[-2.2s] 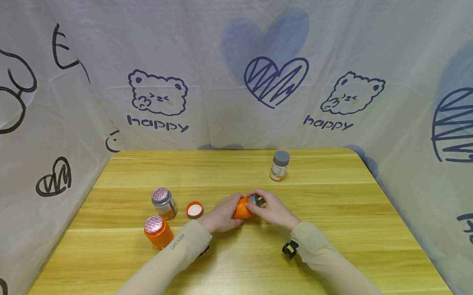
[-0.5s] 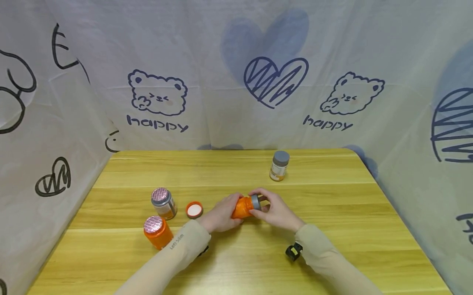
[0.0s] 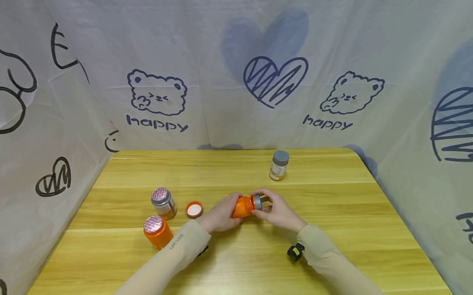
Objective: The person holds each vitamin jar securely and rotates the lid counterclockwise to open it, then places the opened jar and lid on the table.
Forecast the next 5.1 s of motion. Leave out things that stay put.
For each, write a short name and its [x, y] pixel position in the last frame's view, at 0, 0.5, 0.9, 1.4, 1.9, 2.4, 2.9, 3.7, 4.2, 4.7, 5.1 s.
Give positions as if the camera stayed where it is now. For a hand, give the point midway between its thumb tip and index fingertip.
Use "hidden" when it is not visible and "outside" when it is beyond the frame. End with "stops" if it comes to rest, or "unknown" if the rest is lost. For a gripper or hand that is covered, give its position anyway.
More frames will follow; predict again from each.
orange vitamin jar: [241, 207] [242, 207] [242, 207] [241, 207] [242, 206] [239, 205] [233, 201] [222, 202] [226, 202] stops
gray lid with orange inner rim: [257, 202] [262, 202] [267, 198] [274, 196] [277, 196] [268, 199] [258, 202] [250, 204] stops
left hand: [241, 206] [241, 205] [241, 206] [241, 206] [242, 206] [241, 205] [237, 200] [226, 196] [226, 196] stops
right hand: [249, 200] [253, 199] [261, 197] [268, 194] [269, 194] [263, 198] [251, 201] [245, 202] stops

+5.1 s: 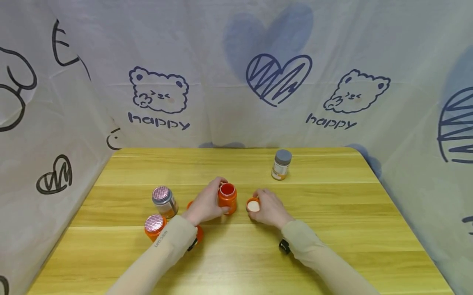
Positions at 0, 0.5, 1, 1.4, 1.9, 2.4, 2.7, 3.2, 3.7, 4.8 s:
gray vitamin jar with white label: [280, 169] [280, 169] [280, 169] [282, 166] [281, 167] [281, 168] [285, 168] [286, 200] [273, 214] [271, 219]
gray lid with orange inner rim: [283, 156] [283, 156] [283, 156] [283, 156] [282, 157] [283, 158] [289, 157] [296, 191] [285, 208] [282, 213]
left hand: [229, 192] [258, 171] [282, 153] [279, 151] [283, 159] [282, 164] [286, 166] [288, 197] [271, 213] [266, 218]
right hand: [249, 203] [273, 187] [301, 186] [307, 191] [306, 194] [305, 193] [304, 191] [299, 189] [279, 194] [272, 204]

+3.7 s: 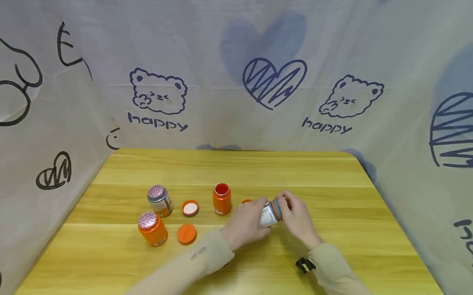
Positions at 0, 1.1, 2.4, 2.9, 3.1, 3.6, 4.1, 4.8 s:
gray vitamin jar with white label: [267, 216] [265, 221] [265, 221] [264, 225] [262, 226] [259, 225] stops
gray lid with orange inner rim: [279, 209] [276, 214] [274, 214] [274, 218] [273, 219] [271, 219] stops
left hand: [265, 214] [260, 219] [263, 218] [263, 222] [263, 222] [259, 224] stops
right hand: [273, 195] [266, 205] [263, 205] [262, 210] [262, 211] [259, 213] stops

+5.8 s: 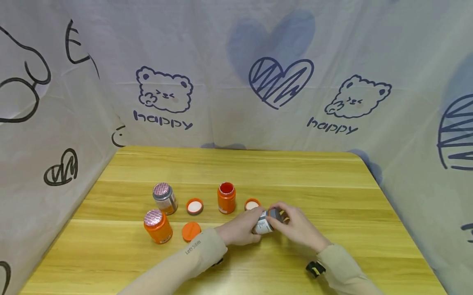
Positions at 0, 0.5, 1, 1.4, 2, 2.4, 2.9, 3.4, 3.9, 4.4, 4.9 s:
right hand: [264, 212] [265, 212] [267, 214] [266, 217] [265, 221] [265, 221] [264, 215] [264, 206] [262, 210] stops

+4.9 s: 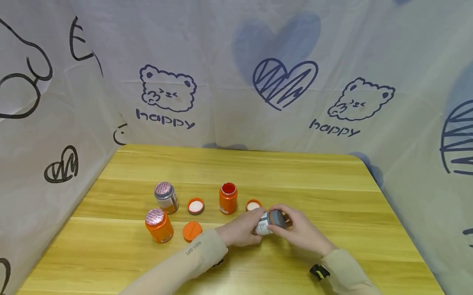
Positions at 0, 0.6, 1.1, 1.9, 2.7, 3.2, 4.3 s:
gray vitamin jar with white label: [262, 225] [263, 225] [264, 224] [257, 222] [233, 226] stops
gray lid with orange inner rim: [277, 219] [279, 220] [282, 218] [282, 218] [263, 222] [254, 223] [252, 228]
left hand: [262, 224] [262, 223] [262, 223] [260, 220] [238, 222] [234, 219] [217, 204]
right hand: [264, 215] [266, 217] [269, 216] [273, 214] [254, 217] [246, 219] [259, 201]

